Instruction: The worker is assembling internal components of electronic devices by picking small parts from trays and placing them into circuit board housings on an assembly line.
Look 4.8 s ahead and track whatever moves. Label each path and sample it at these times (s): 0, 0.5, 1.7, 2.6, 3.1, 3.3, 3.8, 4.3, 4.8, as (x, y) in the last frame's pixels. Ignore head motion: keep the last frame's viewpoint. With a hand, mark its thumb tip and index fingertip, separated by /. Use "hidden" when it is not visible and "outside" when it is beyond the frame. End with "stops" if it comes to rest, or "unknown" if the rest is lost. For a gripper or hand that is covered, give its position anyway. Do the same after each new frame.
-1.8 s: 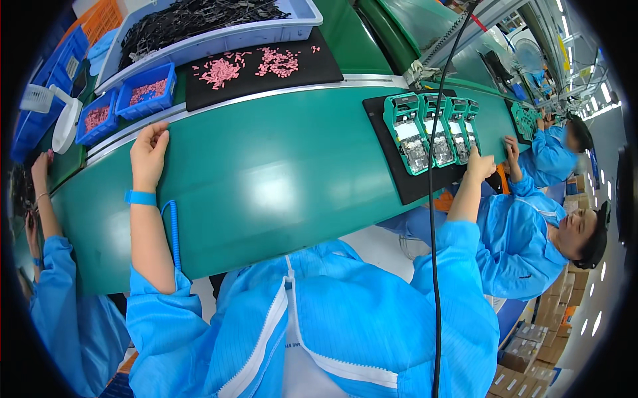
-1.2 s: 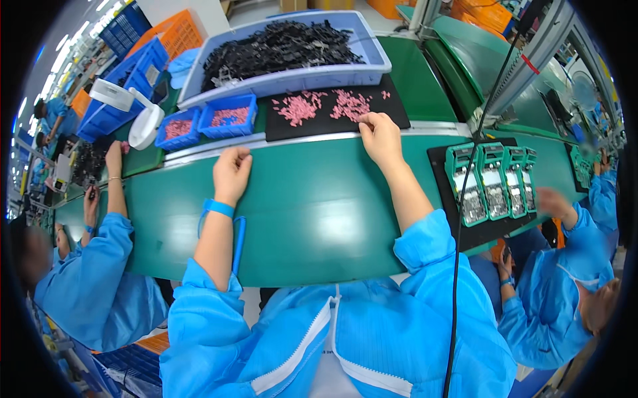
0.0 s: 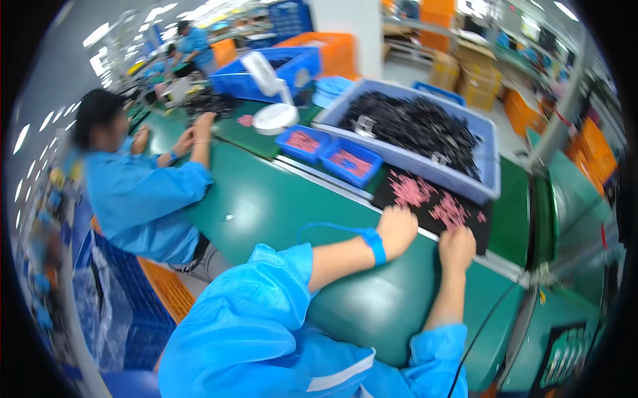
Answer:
left hand: (407, 229)/(406, 226) (395, 256)/(394, 255) (408, 254)/(408, 251) (409, 258)/(410, 255) (404, 251)/(404, 250) (377, 246)/(375, 245) (437, 268)/(433, 259) (432, 265)/(430, 257) (409, 272)/(405, 270)
right hand: (454, 232)/(457, 234) (467, 242)/(473, 246) (449, 261)/(457, 263) (438, 273)/(447, 273) (416, 258)/(418, 258) (384, 247)/(384, 246) (425, 273)/(429, 268) (427, 271)/(431, 267) (418, 271)/(419, 274)

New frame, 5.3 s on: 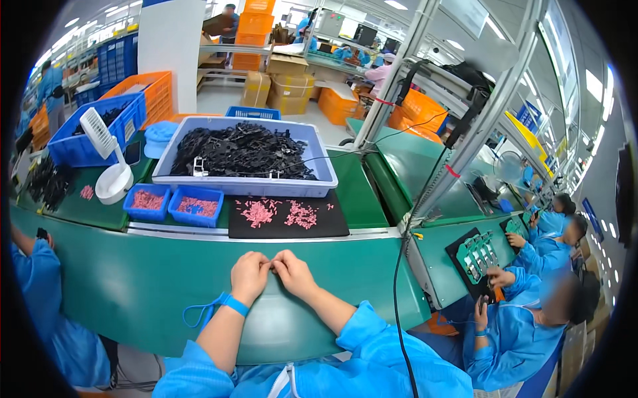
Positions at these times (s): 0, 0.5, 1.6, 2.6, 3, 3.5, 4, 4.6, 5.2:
left hand: (268, 264)/(266, 266) (266, 263)/(263, 264) (267, 265)/(265, 266) (267, 264)/(265, 265) (270, 266)/(268, 264) (277, 271)/(275, 268) stops

